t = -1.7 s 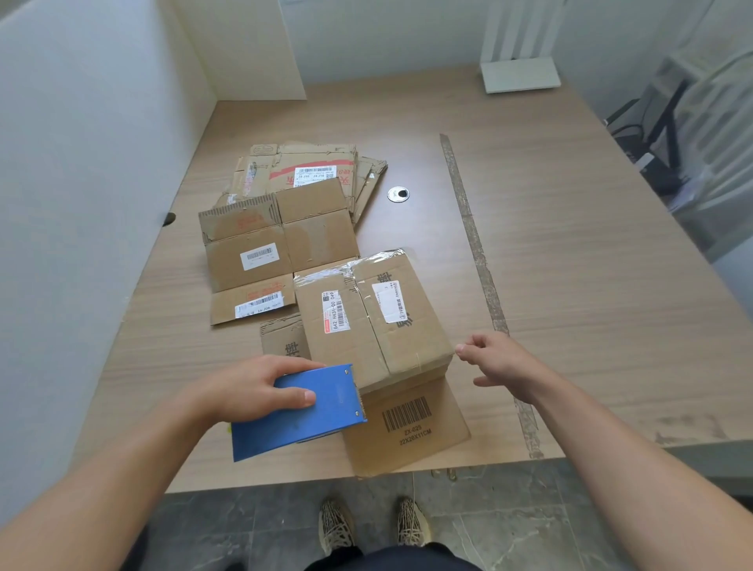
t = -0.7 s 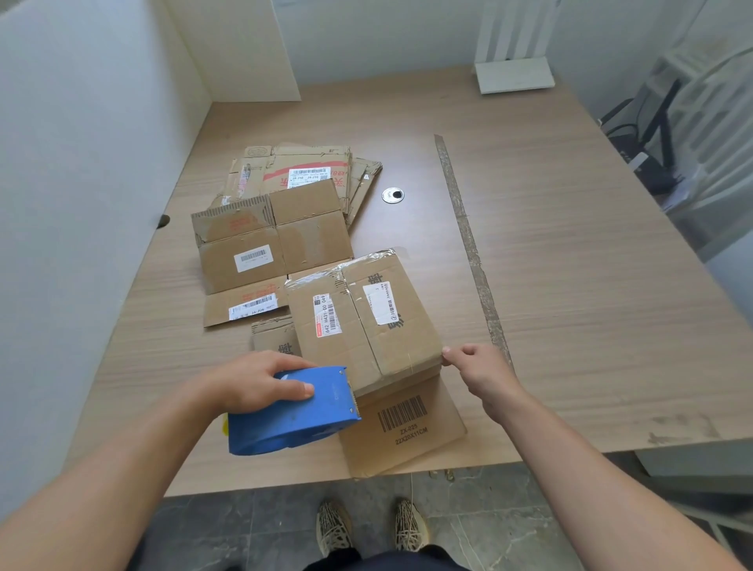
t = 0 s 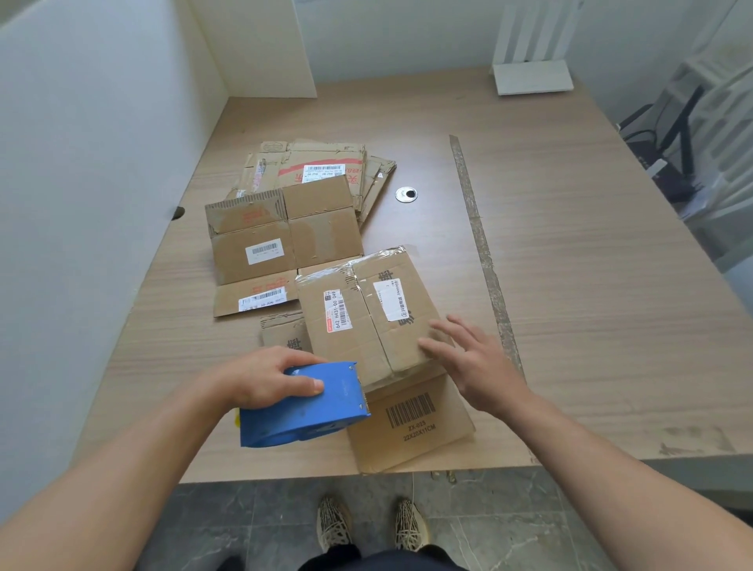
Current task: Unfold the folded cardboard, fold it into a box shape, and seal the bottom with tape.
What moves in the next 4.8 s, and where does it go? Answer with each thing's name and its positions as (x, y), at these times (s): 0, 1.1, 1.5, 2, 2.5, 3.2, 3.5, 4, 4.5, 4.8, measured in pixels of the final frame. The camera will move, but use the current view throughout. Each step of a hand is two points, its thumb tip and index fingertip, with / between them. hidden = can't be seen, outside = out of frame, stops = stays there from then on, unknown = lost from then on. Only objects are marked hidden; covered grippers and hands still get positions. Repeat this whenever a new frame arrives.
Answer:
blue tape dispenser: (302, 406) (309, 401) (309, 403) (304, 403) (301, 403) (234, 413) (197, 422) (243, 400) (285, 368) (277, 392)
large CONBA cardboard box: (374, 339) (372, 334) (374, 334) (367, 333) (361, 332) stops
left hand: (323, 383)/(335, 373) (327, 381)/(343, 368) (327, 383)/(342, 370) (321, 387)/(341, 366) (316, 381)/(335, 368) (257, 396)/(283, 375) (222, 402)/(243, 376) (265, 377)/(273, 353) (296, 362)/(291, 347) (287, 370)/(281, 345)
right hand: (446, 364)/(425, 341) (442, 339)/(435, 315) (429, 338)/(449, 315) (394, 368)/(379, 349) (393, 364)/(376, 337) (383, 362)/(373, 345) (382, 363)/(373, 343) (380, 362)/(371, 344) (370, 358)/(365, 342) (319, 368)/(333, 330)

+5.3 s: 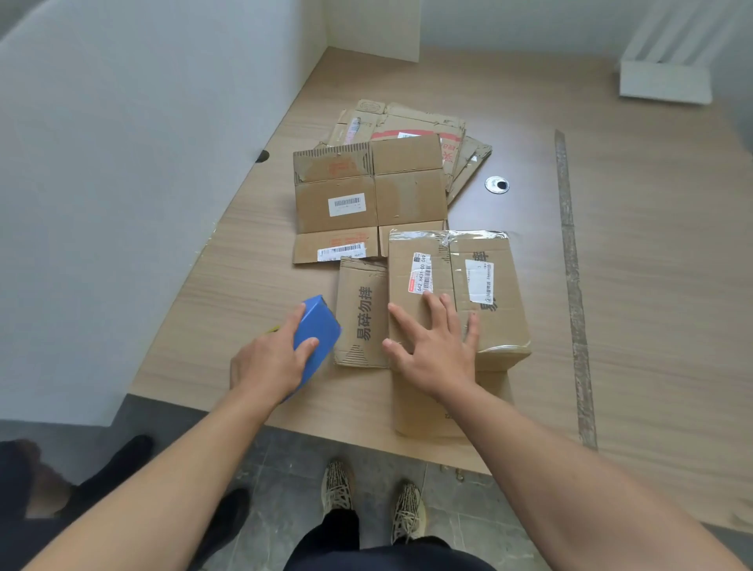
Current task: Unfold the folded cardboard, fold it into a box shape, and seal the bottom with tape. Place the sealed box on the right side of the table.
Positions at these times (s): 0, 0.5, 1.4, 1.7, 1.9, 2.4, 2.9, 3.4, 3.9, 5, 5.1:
blue tape dispenser: (306, 341) (282, 342) (285, 349) stops
large CONBA cardboard box: (451, 316) (448, 315) (445, 312) (447, 313) (448, 312) (452, 312) (440, 345) (443, 341) (444, 345) (453, 345) (451, 349)
left hand: (308, 332)/(298, 299) (305, 356)/(291, 311) (433, 342)/(392, 329) (390, 325)/(385, 327) (384, 325)/(384, 333) (395, 334)/(379, 317) (369, 338)/(368, 322) (381, 343)/(378, 324) (431, 262)/(425, 237) (437, 354)/(429, 301) (433, 395)/(433, 334)
right hand: (386, 337)/(394, 302) (394, 327)/(390, 303) (456, 344)/(525, 317) (487, 340)/(519, 317) (502, 340)/(519, 318) (522, 340)/(522, 337) (553, 299)/(563, 282) (528, 294)/(533, 292) (512, 270)/(514, 283) (439, 399)/(447, 351) (436, 403)/(439, 362)

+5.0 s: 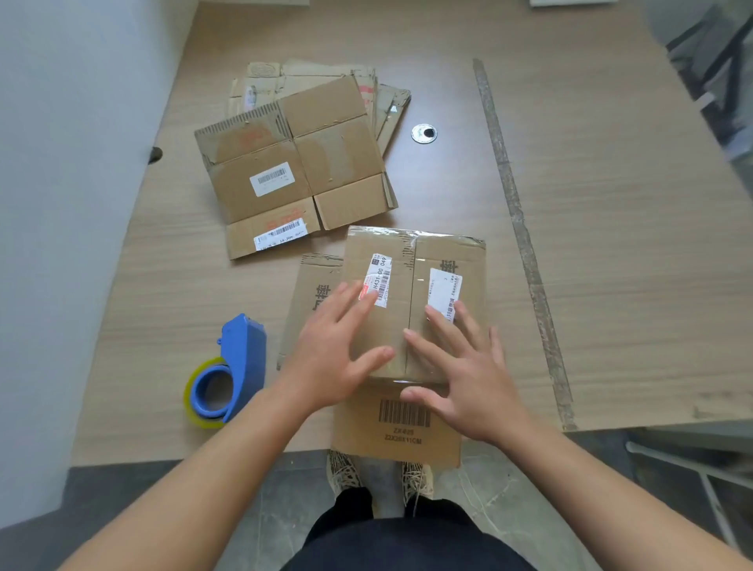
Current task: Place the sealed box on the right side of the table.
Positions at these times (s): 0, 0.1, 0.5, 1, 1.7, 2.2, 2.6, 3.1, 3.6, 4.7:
large CONBA cardboard box: (406, 327) (407, 330) (408, 322) (413, 313) (421, 310) (424, 321) (431, 338) (431, 347) (440, 262) (424, 324)
left hand: (391, 344)/(371, 286) (398, 384)/(385, 319) (391, 366)/(386, 317) (367, 359)/(336, 310) (360, 345)/(346, 328) (359, 337)/(346, 312) (349, 314)/(357, 286) (330, 281)/(329, 277) (348, 301)/(337, 238) (338, 349)/(340, 318)
right hand: (403, 389)/(402, 333) (403, 392)/(398, 346) (413, 371)/(403, 336) (451, 353)/(478, 294) (483, 331)/(499, 323) (518, 333)/(496, 343) (531, 272)/(537, 255) (497, 289)/(491, 268) (533, 242)/(506, 247) (438, 302)/(471, 234)

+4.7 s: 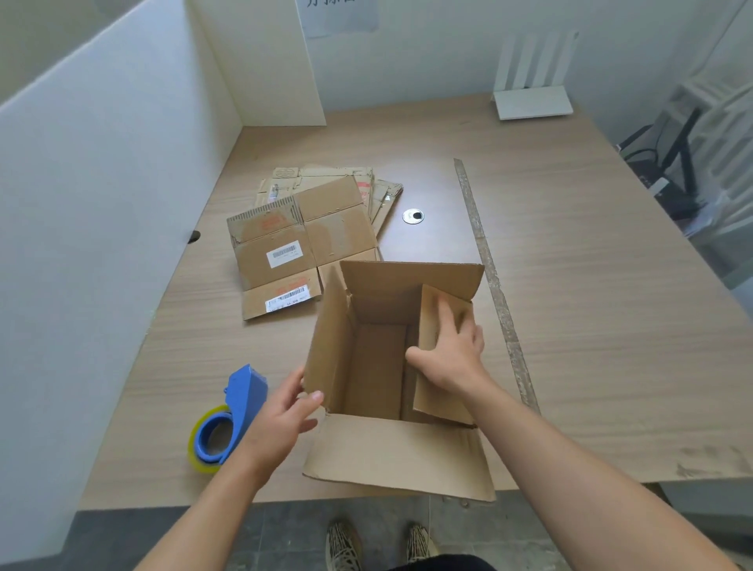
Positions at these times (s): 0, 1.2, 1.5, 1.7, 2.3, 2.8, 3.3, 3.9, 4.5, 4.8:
large CONBA cardboard box: (398, 371) (401, 359) (406, 346) (411, 329) (470, 289) (566, 224) (584, 174) (602, 152) (606, 144) (606, 144)
left hand: (322, 391)/(325, 363) (357, 399)/(340, 362) (362, 382)/(346, 355) (355, 344)/(347, 324) (395, 279)/(390, 247) (468, 215)/(455, 192) (568, 157)/(550, 148) (601, 159)/(600, 128) (578, 191)/(557, 179) (509, 201)/(500, 188)
right hand: (411, 353)/(440, 296) (497, 400)/(489, 363) (454, 396)/(481, 360) (444, 376)/(488, 314) (503, 309)/(534, 280) (616, 231)/(655, 202) (671, 161)/(689, 139) (660, 157)/(675, 145) (661, 168)/(654, 174) (582, 183)/(579, 189)

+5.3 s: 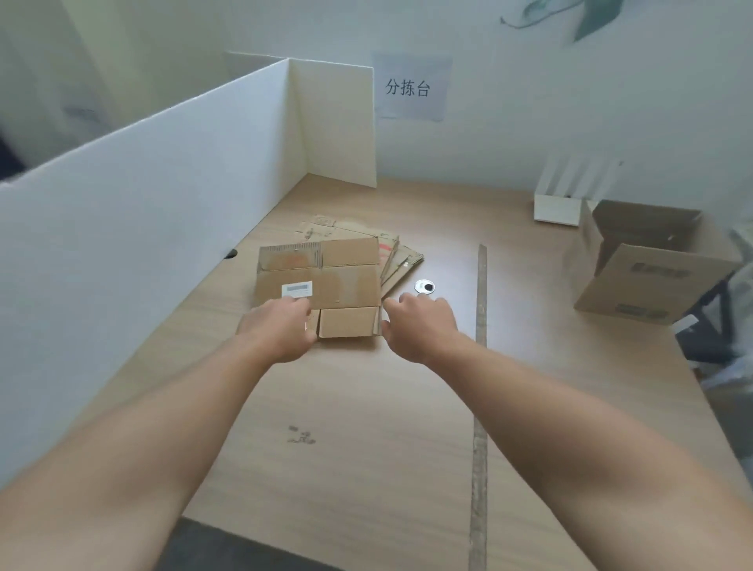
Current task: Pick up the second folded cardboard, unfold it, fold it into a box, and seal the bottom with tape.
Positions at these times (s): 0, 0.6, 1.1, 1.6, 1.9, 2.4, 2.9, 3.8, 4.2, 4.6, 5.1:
small cardboard box with striped flap: (320, 286) (326, 298) (338, 323) (377, 333) (377, 355) (384, 353) (382, 379) (382, 342) (367, 342) (375, 355) (394, 353)
left hand: (310, 323)/(307, 311) (258, 300)/(257, 293) (272, 279)/(260, 277) (295, 309)/(290, 293) (319, 346)/(309, 319) (323, 322)/(324, 308) (314, 356)/(311, 360) (310, 304)/(314, 302) (318, 339)/(327, 325) (328, 338)/(317, 309) (342, 325)/(336, 302)
right hand: (387, 314)/(394, 314) (354, 293)/(363, 296) (363, 282)/(383, 282) (426, 313)/(410, 316) (425, 350)/(441, 337) (379, 377)/(399, 347) (439, 356)/(424, 362) (431, 308)/(434, 289) (391, 328)/(381, 336) (400, 340)/(421, 319) (420, 333)/(436, 319)

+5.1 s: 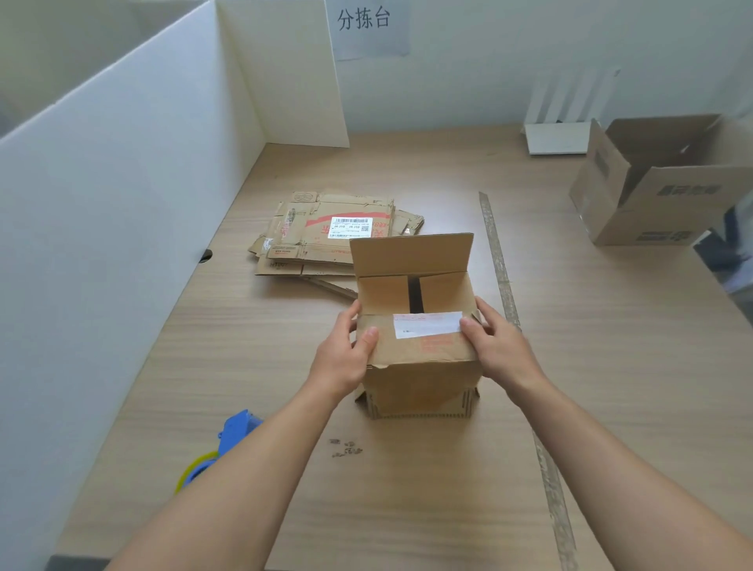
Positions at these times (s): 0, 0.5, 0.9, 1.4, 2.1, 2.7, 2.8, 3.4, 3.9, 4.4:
blue tape dispenser: (224, 446) (224, 446) (224, 446) (224, 446) (224, 446) (232, 455) (224, 461) (244, 454) (311, 366) (366, 367)
small cardboard box with striped flap: (416, 331) (405, 389) (403, 401) (399, 399) (406, 396) (407, 396) (407, 396) (407, 395) (401, 400) (409, 405)
left hand: (373, 324)/(356, 297) (360, 378)/(347, 353) (358, 394)/(345, 366) (365, 390)/(339, 353) (369, 388)/(357, 355) (255, 455)/(228, 410) (257, 459)/(228, 411) (273, 461)/(246, 415) (317, 398)/(327, 341) (352, 410)/(388, 362)
right hand: (464, 315)/(474, 293) (445, 369)/(455, 343) (439, 343)/(460, 288) (411, 384)/(407, 360) (393, 393)/(399, 355) (399, 386)/(399, 356) (399, 386)/(399, 358) (400, 387)/(398, 358) (411, 375)/(406, 337) (414, 372)/(404, 355)

